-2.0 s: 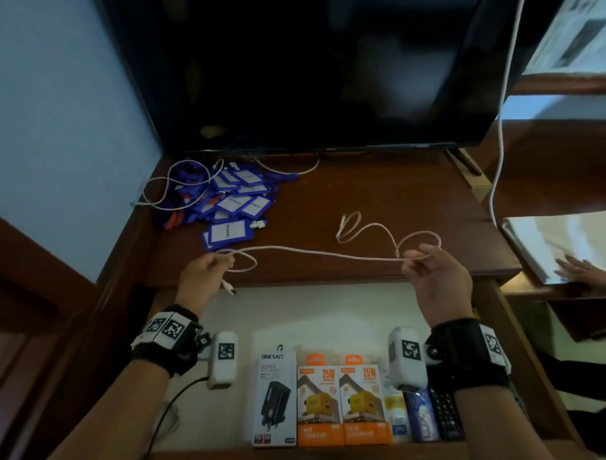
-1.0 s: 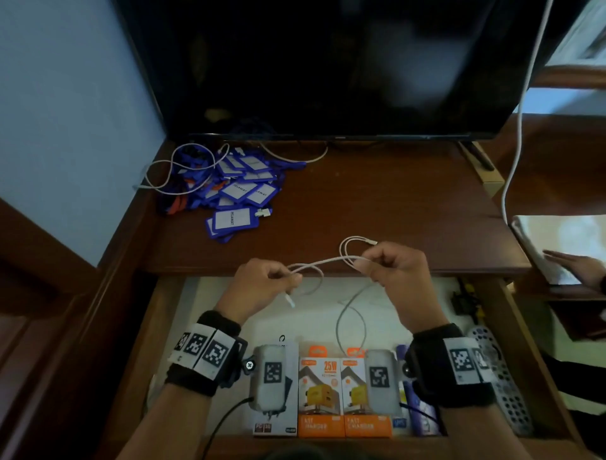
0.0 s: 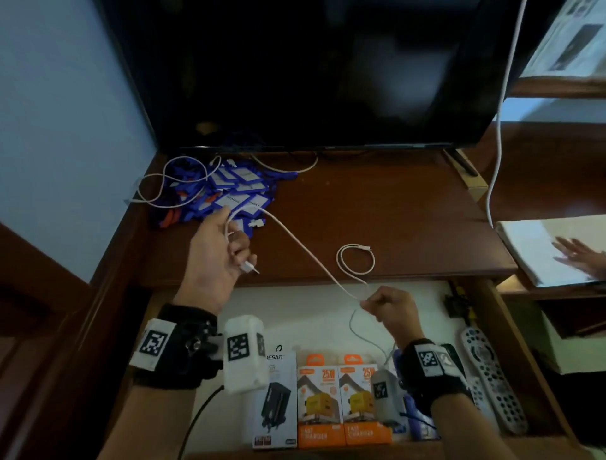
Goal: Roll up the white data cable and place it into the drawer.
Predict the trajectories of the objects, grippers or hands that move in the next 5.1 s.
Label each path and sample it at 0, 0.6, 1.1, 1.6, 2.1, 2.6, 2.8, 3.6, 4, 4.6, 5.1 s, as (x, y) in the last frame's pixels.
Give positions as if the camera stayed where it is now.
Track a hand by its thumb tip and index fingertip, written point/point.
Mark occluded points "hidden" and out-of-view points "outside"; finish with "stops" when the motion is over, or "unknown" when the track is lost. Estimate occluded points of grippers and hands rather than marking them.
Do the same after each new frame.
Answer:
white data cable: (331, 276) (336, 254) (343, 253) (340, 251) (313, 271) (285, 255) (273, 277) (309, 255) (281, 291) (321, 244) (314, 251)
left hand: (226, 210)/(234, 229) (299, 242)/(309, 254) (296, 255)/(295, 286) (284, 260)/(263, 286) (236, 235)/(245, 245) (181, 224)/(189, 224) (187, 222)/(207, 219) (202, 215)/(215, 224) (241, 227)/(258, 231) (284, 253)/(298, 280) (253, 237)/(243, 263)
right hand: (361, 303)/(369, 309) (352, 253)/(353, 267) (400, 232)/(395, 244) (396, 227)/(394, 235) (350, 287)/(348, 291) (313, 273)/(320, 275) (298, 300)/(304, 300) (341, 272)/(349, 276) (306, 298)/(309, 311) (347, 235)/(345, 257) (344, 263)/(353, 265)

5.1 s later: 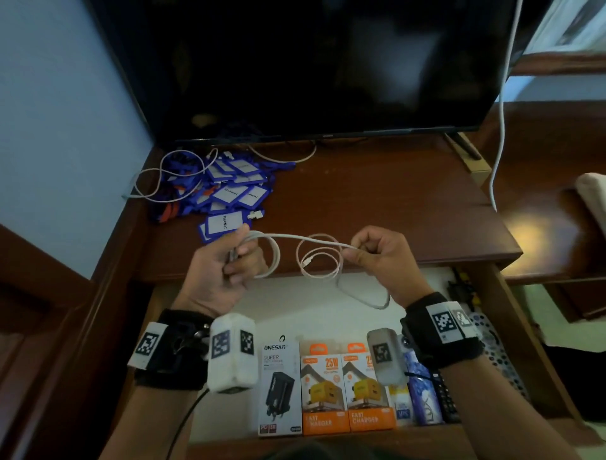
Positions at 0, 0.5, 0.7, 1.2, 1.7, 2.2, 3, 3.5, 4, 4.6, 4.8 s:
white data cable: (311, 240) (317, 208) (318, 202) (297, 257) (303, 249) (303, 243) (272, 268) (296, 258) (309, 279) (266, 216) (258, 202)
left hand: (247, 226)/(239, 253) (189, 210)/(187, 234) (183, 213)/(187, 233) (272, 226)/(264, 249) (276, 232)/(274, 262) (276, 234)/(269, 263) (251, 222)/(267, 242) (284, 240)/(302, 261) (289, 249)/(302, 282) (229, 214)/(238, 227) (221, 205)/(237, 216)
right hand: (343, 251)/(352, 252) (383, 218)/(386, 229) (388, 210)/(394, 218) (307, 241)/(326, 202) (308, 249)/(305, 252) (309, 250)/(309, 255) (286, 286)/(287, 297) (303, 258)/(299, 262) (304, 260)/(316, 262) (322, 252)/(329, 258) (305, 253)/(312, 259)

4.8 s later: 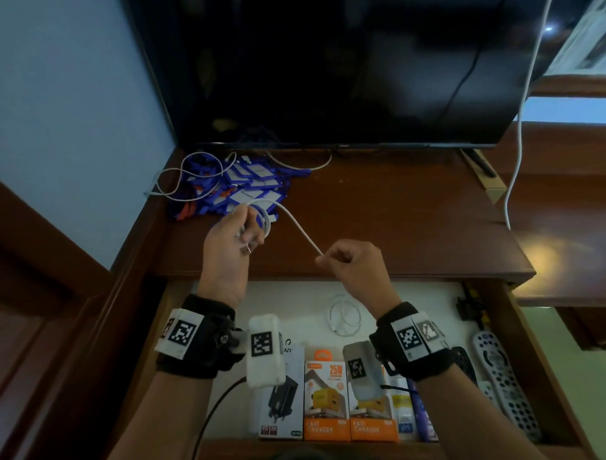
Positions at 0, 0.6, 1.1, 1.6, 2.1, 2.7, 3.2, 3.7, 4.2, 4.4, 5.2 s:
white data cable: (276, 206) (306, 253) (321, 280) (271, 245) (293, 258) (322, 278) (281, 250) (268, 245) (295, 260) (307, 271) (265, 240)
left hand: (242, 206)/(257, 218) (293, 245)/(310, 265) (309, 257)/(314, 281) (236, 231)/(242, 245) (272, 235)/(293, 254) (314, 258)/(321, 285) (264, 244)/(269, 255) (254, 233)/(259, 254) (288, 246)/(295, 269) (296, 251)/(310, 275) (235, 226)/(247, 239)
right hand: (318, 258)/(324, 265) (311, 273)/(312, 286) (321, 260)/(332, 275) (329, 292)/(339, 296) (307, 289)/(304, 289) (333, 258)/(334, 264) (332, 289)/(333, 300) (306, 316)/(307, 324) (302, 283)/(304, 299) (323, 255)/(326, 276) (349, 272)/(359, 278)

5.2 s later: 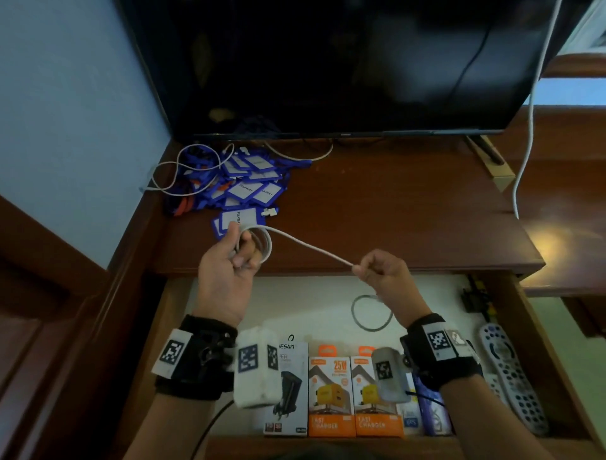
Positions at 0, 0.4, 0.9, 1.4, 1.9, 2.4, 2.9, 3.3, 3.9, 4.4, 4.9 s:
white data cable: (265, 237) (241, 232) (270, 234) (309, 258) (312, 243) (294, 203) (238, 72) (288, 83) (328, 51) (304, 27) (319, 22)
left hand: (234, 223)/(246, 237) (207, 221)/(217, 234) (258, 230)/(279, 244) (303, 250)/(313, 266) (311, 229)/(309, 249) (300, 188)/(290, 211) (248, 27)/(232, 75) (290, 47)/(278, 73) (335, 3)/(320, 55) outside/(293, 14) (326, 16)/(336, 44)
right hand: (353, 267)/(363, 274) (351, 267)/(361, 272) (320, 303)/(327, 312) (352, 251)/(353, 267) (352, 245)/(360, 257) (371, 203)/(378, 213) (391, 127)/(396, 138) (373, 57)/(372, 59) (392, 93)/(404, 104) (378, 116)/(400, 128) (321, 148)/(331, 157)

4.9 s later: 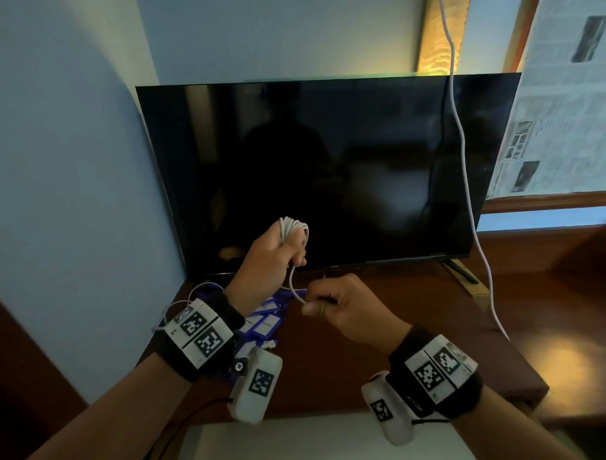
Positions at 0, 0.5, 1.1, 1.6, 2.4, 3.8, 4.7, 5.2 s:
white data cable: (294, 232) (318, 285) (323, 327) (324, 323) (333, 375) (321, 419) (321, 410) (319, 408)
left hand: (297, 229)/(305, 242) (330, 271)/(327, 299) (331, 295)/(335, 323) (331, 322)/(324, 281) (334, 374)/(338, 360) (319, 411)/(323, 400) (318, 404)/(318, 401) (318, 403)/(303, 385)
right hand: (301, 306)/(309, 313) (330, 289)/(338, 287) (324, 316)/(317, 311) (328, 317)/(328, 322) (334, 372)/(337, 378) (325, 421)/(326, 415) (318, 415)/(321, 400) (328, 418)/(335, 431)

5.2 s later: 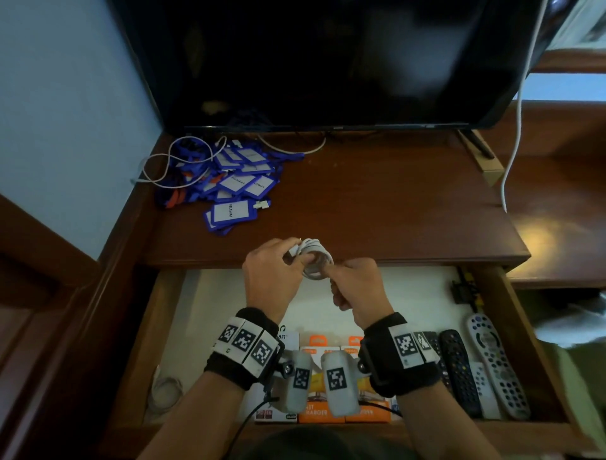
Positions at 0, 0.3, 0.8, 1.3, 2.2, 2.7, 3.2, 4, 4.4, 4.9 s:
left hand: (313, 254)/(299, 237) (314, 252)/(302, 241) (301, 253)/(292, 239) (308, 251)/(308, 247) (307, 258)/(312, 253) (302, 257)/(297, 243) (307, 267)/(308, 254) (308, 271)/(316, 265) (304, 268)/(316, 260) (303, 265)/(311, 260)
right hand: (321, 267)/(328, 277) (324, 259)/(328, 270) (329, 268)/(326, 270) (340, 268)/(331, 271) (319, 267)/(318, 257) (316, 272)/(313, 264) (320, 279)/(326, 274) (326, 277)/(327, 271) (326, 275)/(337, 269) (321, 264)/(327, 261)

